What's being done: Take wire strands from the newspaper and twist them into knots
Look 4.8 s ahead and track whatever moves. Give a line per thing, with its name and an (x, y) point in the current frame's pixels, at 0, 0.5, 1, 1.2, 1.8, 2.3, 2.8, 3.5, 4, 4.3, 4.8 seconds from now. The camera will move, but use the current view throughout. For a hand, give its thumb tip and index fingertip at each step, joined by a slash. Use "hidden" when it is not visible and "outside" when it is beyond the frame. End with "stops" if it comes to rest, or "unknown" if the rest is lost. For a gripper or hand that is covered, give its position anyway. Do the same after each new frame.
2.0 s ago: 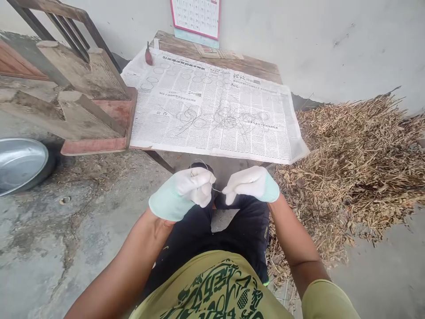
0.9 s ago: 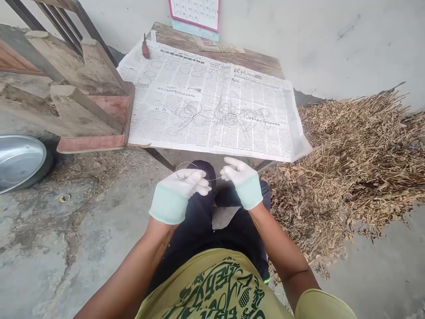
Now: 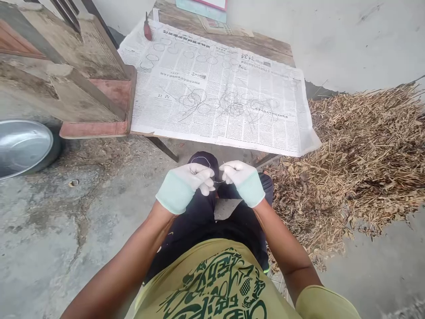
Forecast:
thin metal wire strand: (210, 172) (211, 171) (221, 179) (220, 178) (213, 168) (215, 178) (208, 183) (209, 188) (209, 188) (210, 187) (209, 178)
left hand: (217, 171)/(211, 175) (215, 170)/(211, 177) (224, 179)/(219, 185) (220, 175)/(216, 180) (211, 171)/(211, 174) (211, 196)/(213, 174) (201, 171)/(204, 169) (199, 175)/(203, 172) (199, 178)/(203, 173) (200, 181)/(203, 174) (194, 175)/(196, 166)
right hand: (226, 168)/(220, 169) (223, 169)/(217, 169) (225, 164)/(216, 160) (227, 162)/(218, 159) (223, 179)/(219, 179) (226, 178)/(222, 172) (221, 180)/(215, 172) (217, 186)/(209, 189) (219, 187)/(210, 190) (219, 185)/(209, 188) (220, 177)/(212, 178)

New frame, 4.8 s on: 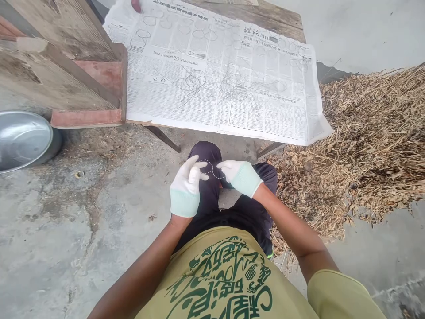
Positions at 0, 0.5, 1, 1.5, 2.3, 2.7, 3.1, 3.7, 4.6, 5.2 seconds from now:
left hand: (197, 165)/(199, 156) (213, 174)/(215, 166) (216, 176)/(218, 172) (214, 175)/(212, 164) (216, 174)/(215, 180) (213, 174)/(214, 175) (212, 176)/(211, 169) (212, 176)/(213, 169) (213, 170)/(212, 169) (207, 164)/(211, 163)
right hand: (224, 167)/(216, 168) (218, 169)/(210, 165) (218, 176)/(216, 170) (222, 158)/(221, 165) (220, 158)/(217, 166) (223, 159)/(214, 157) (223, 158)/(214, 161) (223, 157)/(215, 160) (222, 145)/(212, 150) (208, 168)/(210, 172)

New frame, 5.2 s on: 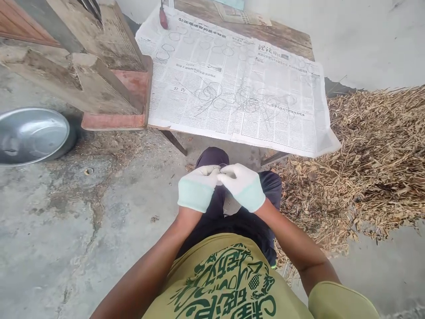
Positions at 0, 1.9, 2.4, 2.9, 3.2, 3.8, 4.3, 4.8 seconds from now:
thin metal wire strand: (220, 171) (182, 53) (183, 51) stops
thin metal wire strand: hidden hidden hidden hidden hidden (244, 90) (268, 101) (240, 138)
left hand: (219, 170)/(222, 170) (210, 163)/(217, 168) (209, 164)/(217, 168) (210, 164)/(217, 170) (210, 164)/(217, 169) (212, 164)/(217, 169) (231, 152)/(233, 153) (245, 139)/(248, 143)
right hand: (220, 175)/(221, 178) (170, 48)/(182, 51) unknown

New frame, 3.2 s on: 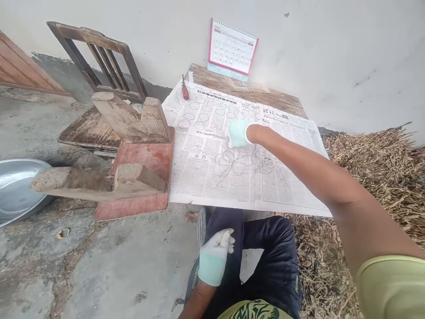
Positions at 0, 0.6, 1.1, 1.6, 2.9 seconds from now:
thin metal wire strand: hidden (258, 152) (291, 174) (270, 216) (294, 259)
left hand: (228, 230)/(232, 232) (230, 229)/(232, 230) (256, 223)/(253, 217) (278, 220)/(278, 219) (286, 252)/(284, 257)
right hand: (224, 133)/(233, 137) (265, 126)/(272, 132) (292, 175)/(296, 177) (284, 223)/(280, 227) (300, 229)/(291, 236)

